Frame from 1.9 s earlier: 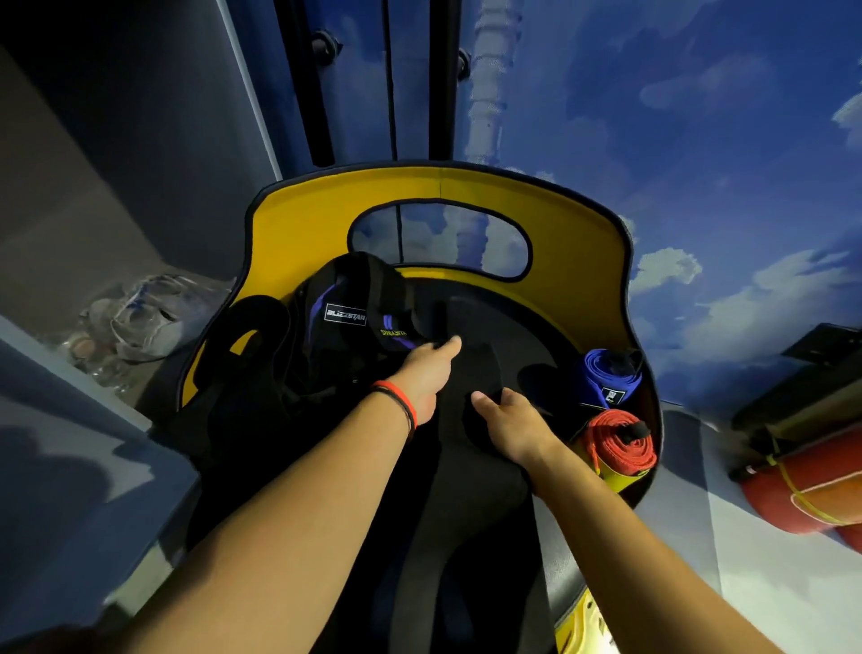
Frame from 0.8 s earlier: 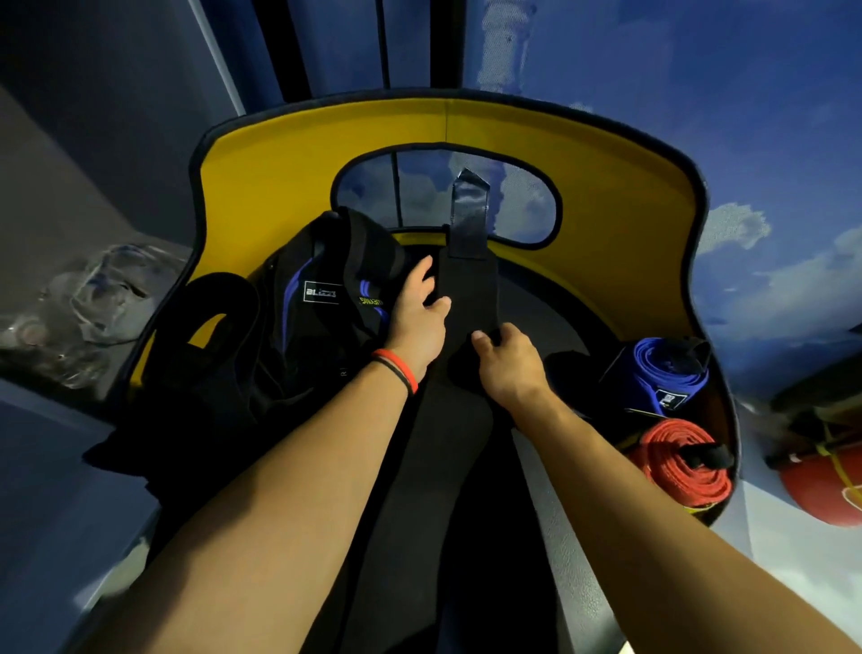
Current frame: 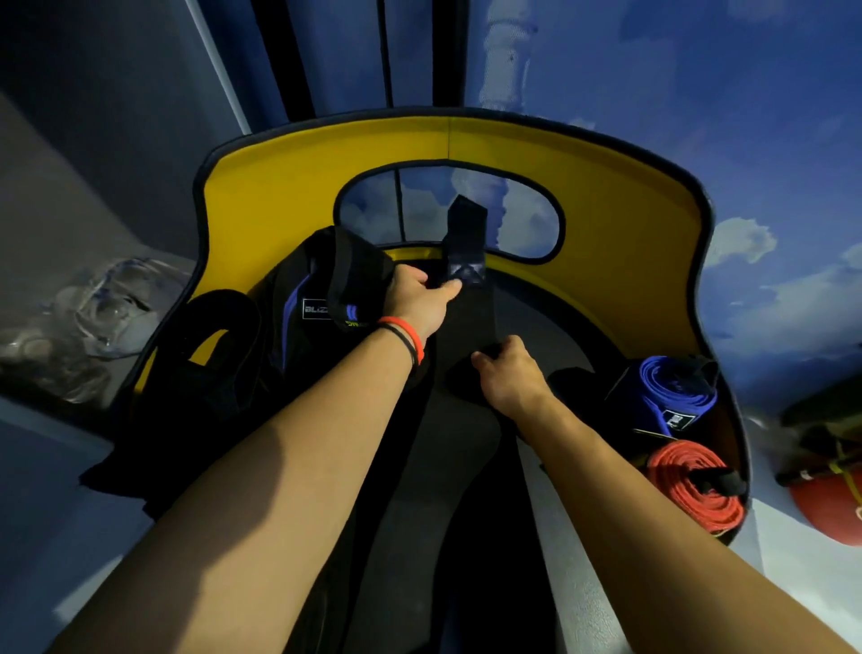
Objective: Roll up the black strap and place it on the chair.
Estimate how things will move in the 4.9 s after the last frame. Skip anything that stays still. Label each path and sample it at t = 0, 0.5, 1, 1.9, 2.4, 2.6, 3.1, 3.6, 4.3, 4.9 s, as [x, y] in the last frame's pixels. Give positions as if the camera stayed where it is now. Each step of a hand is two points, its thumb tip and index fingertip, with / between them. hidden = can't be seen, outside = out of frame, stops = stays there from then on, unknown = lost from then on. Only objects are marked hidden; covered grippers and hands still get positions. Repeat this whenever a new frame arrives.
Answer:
black strap with yellow lettering: [451, 418] [446, 442] [465, 444] [486, 450] [481, 453] [483, 479] [484, 511] [486, 522] [485, 510] [483, 486]
left hand: [454, 277]/[429, 279] [444, 375]/[430, 353] [439, 383]/[424, 359] [467, 423]/[447, 386] [483, 634]/[454, 518] [470, 640]/[469, 590] outside/[453, 636] outside outside [446, 651]/[460, 643]
right hand: [477, 348]/[491, 349] [481, 340]/[497, 340] [495, 398]/[492, 426] [483, 511]/[487, 509] [485, 521]/[487, 527] [483, 568]/[512, 545] outside outside outside outside

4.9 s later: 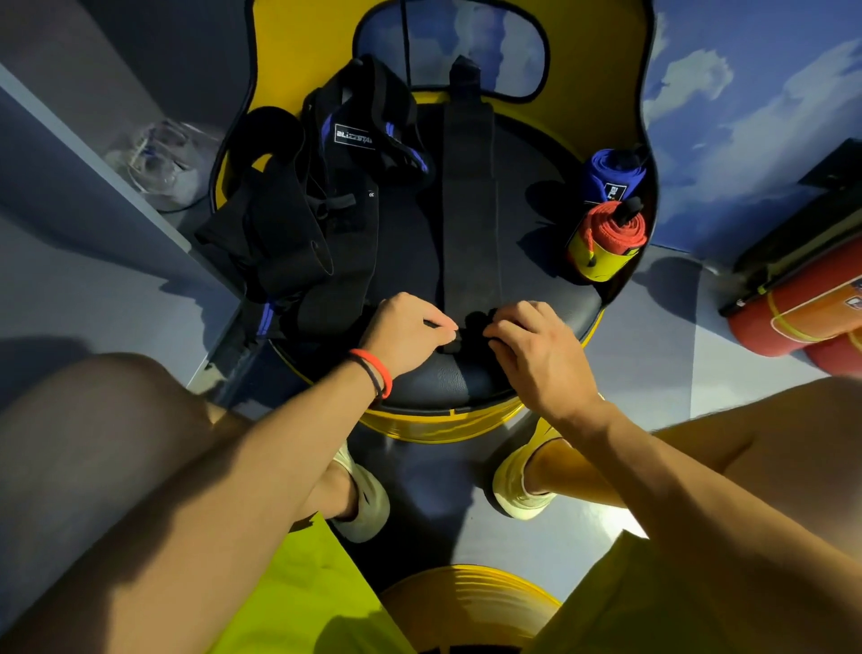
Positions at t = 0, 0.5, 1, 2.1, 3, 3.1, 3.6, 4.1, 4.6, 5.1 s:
black strap with yellow lettering: [471, 222] [470, 218] [463, 212] [468, 210] [469, 202] [469, 204] [469, 198] [466, 201] [470, 203] [471, 207]
left hand: [446, 328]/[455, 326] [459, 347]/[453, 329] [458, 326]/[452, 322] [455, 300]/[448, 288] [458, 285]/[439, 286] [458, 285]/[437, 274] [458, 264]/[445, 265] [457, 261]/[437, 255] [460, 251]/[443, 271] [461, 253]/[441, 284]
right hand: [495, 340]/[491, 330] [491, 345]/[487, 325] [492, 323]/[489, 311] [491, 306]/[494, 291] [484, 291]/[486, 273] [483, 289]/[489, 276] [487, 296]/[491, 263] [488, 288]/[482, 258] [482, 295]/[488, 263] [481, 271]/[488, 266]

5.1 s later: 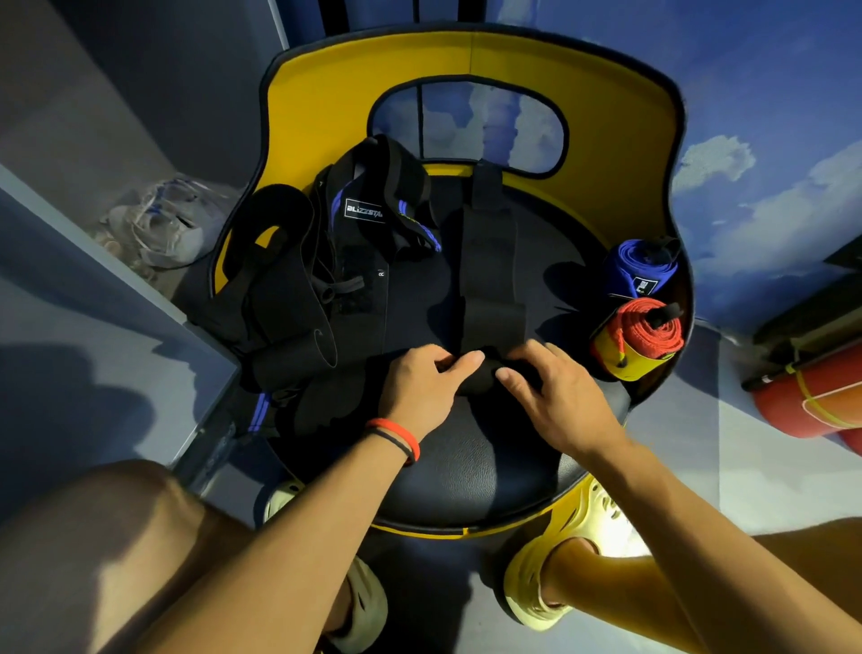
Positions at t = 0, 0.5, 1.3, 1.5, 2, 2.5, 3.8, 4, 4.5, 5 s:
black strap with yellow lettering: [490, 299] [492, 309] [476, 331] [483, 336] [480, 335] [478, 334] [500, 354] [498, 354] [489, 376] [483, 384]
left hand: [478, 350]/[455, 380] [484, 347]/[462, 359] [476, 340]/[447, 371] [470, 342]/[457, 335] [451, 340]/[449, 343] [463, 341]/[462, 340] [495, 358]/[461, 386] [489, 356]/[457, 394] [492, 320]/[471, 338] [465, 326]/[444, 299]
right hand: [500, 371]/[507, 361] [495, 384]/[509, 358] [497, 423]/[496, 368] [495, 427]/[497, 372] [489, 391]/[494, 369] [493, 366]/[487, 351] [502, 415]/[514, 357] [508, 406]/[514, 361] [505, 408]/[500, 384] [501, 404]/[497, 391]

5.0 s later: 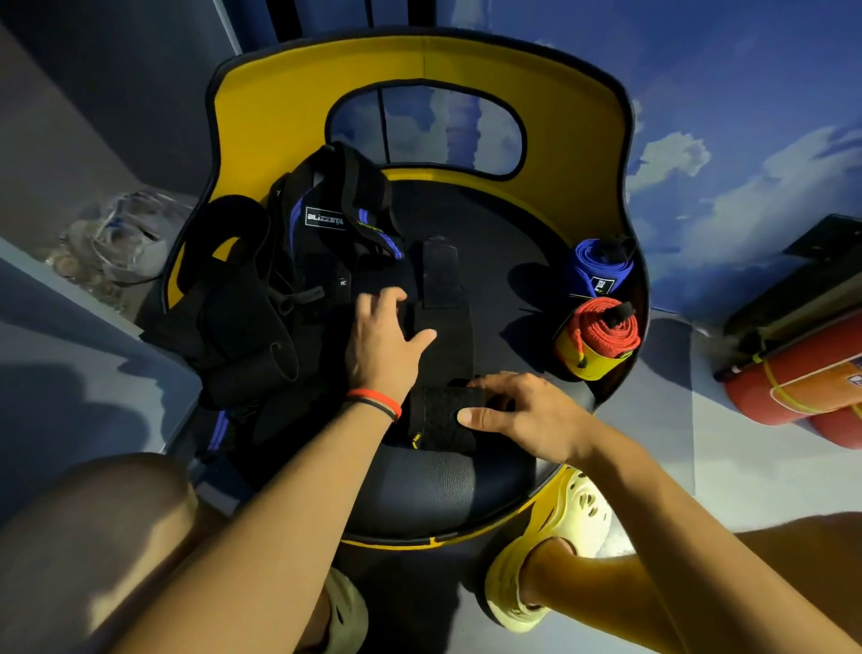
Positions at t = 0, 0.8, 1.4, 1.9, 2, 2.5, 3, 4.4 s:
black strap with yellow lettering: [444, 391] [443, 374] [443, 374] [441, 379] [444, 377] [444, 380] [444, 399] [460, 378]
left hand: [428, 331]/[406, 306] [425, 344]/[446, 341] [432, 414]/[428, 364] [432, 380]/[429, 365] [430, 371]/[427, 368] [441, 363]/[422, 386] [436, 369]/[428, 371] [446, 341]/[425, 369]
right hand: [462, 410]/[459, 397] [448, 434]/[449, 371] [450, 404]/[445, 378] [455, 379]/[463, 358] [449, 405]/[462, 353] [459, 397]/[462, 364] [461, 365]/[465, 375] [482, 347]/[470, 356]

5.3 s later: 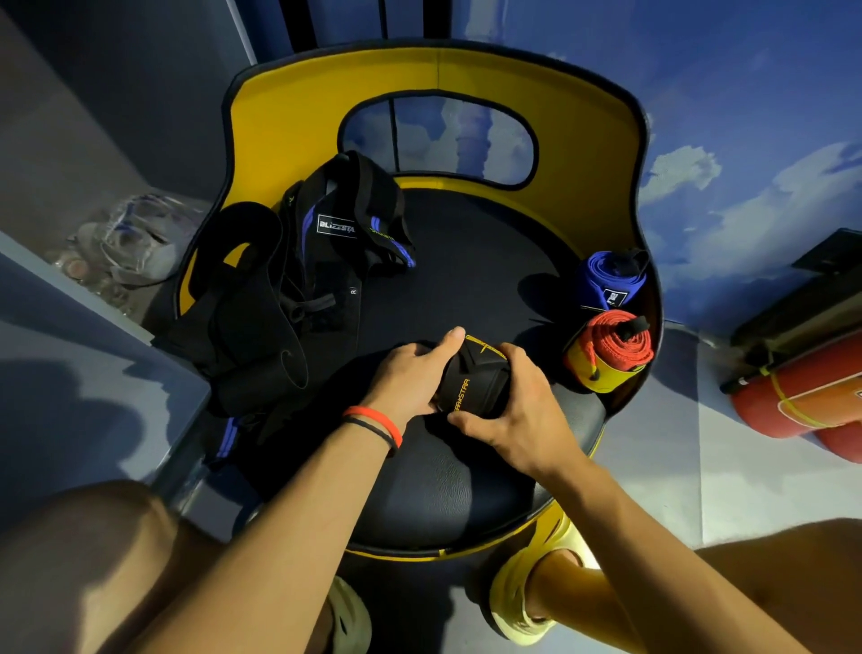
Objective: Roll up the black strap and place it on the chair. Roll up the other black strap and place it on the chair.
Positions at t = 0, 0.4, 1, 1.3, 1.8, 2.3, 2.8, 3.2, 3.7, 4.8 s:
black strap with yellow lettering: [474, 379] [466, 368] [461, 352] [458, 348] [475, 301] [541, 224] [559, 230] [567, 225] [568, 232] [568, 232]
black strap with blue stripe: [337, 228] [337, 228] [337, 228] [337, 228] [337, 228] [337, 228] [337, 228] [337, 228] [337, 228] [380, 246]
left hand: [460, 326]/[454, 356] [455, 328]/[457, 343] [456, 367]/[453, 313] [464, 384]/[457, 328] [466, 346]/[455, 276] [511, 262]/[515, 225] [547, 256]/[544, 237] [527, 283]/[539, 256] [373, 284]/[382, 264] [369, 212]/[402, 266]
right hand: [448, 418]/[487, 353] [452, 412]/[485, 334] [470, 394]/[498, 303] [476, 325]/[457, 344] [461, 331]/[495, 285] [518, 252]/[567, 204] [549, 243]/[582, 216] [569, 245]/[581, 228] [408, 295]/[424, 263] [435, 289]/[426, 300]

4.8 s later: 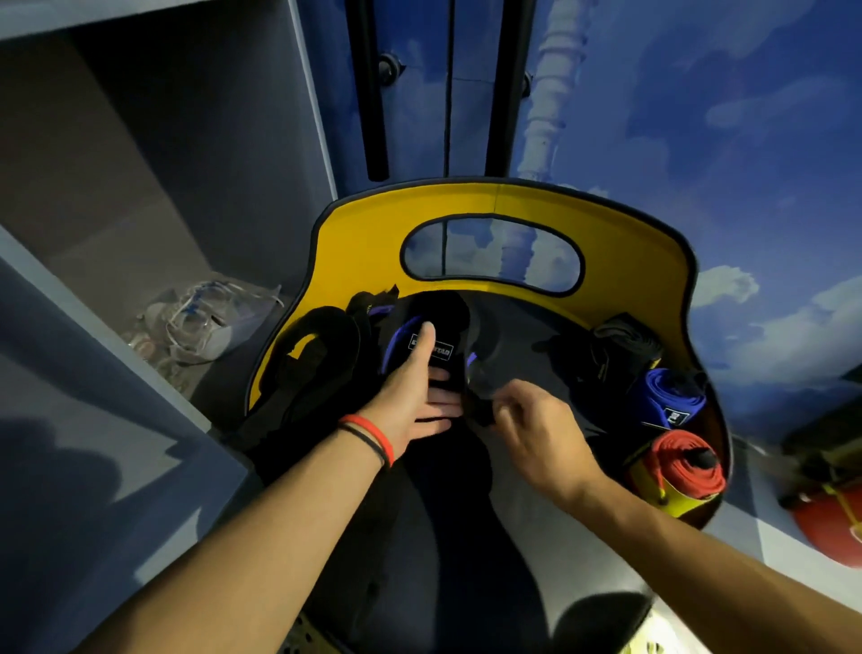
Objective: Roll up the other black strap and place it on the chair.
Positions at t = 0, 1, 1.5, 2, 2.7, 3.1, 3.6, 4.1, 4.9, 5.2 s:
black strap with blue stripe: [439, 351] [474, 370] [452, 376] [437, 384] [509, 395] [510, 397] [514, 416] [470, 419] [547, 388] [539, 407]
left hand: [442, 329]/[465, 375] [424, 356]/[424, 344] [425, 345]/[434, 334] [424, 405]/[418, 405] [426, 344]/[405, 338] [498, 364]/[493, 351] [476, 338]/[472, 335] [481, 366]/[472, 339] [532, 347]/[556, 375] [547, 350]/[555, 318]
right hand: [500, 402]/[490, 413] [556, 394]/[541, 390] [498, 500]/[521, 489] [457, 432]/[467, 344] [517, 378]/[502, 380] [508, 368]/[493, 382] [515, 420]/[525, 410] [502, 403]/[504, 391] [583, 356]/[588, 370] [558, 424]/[544, 427]

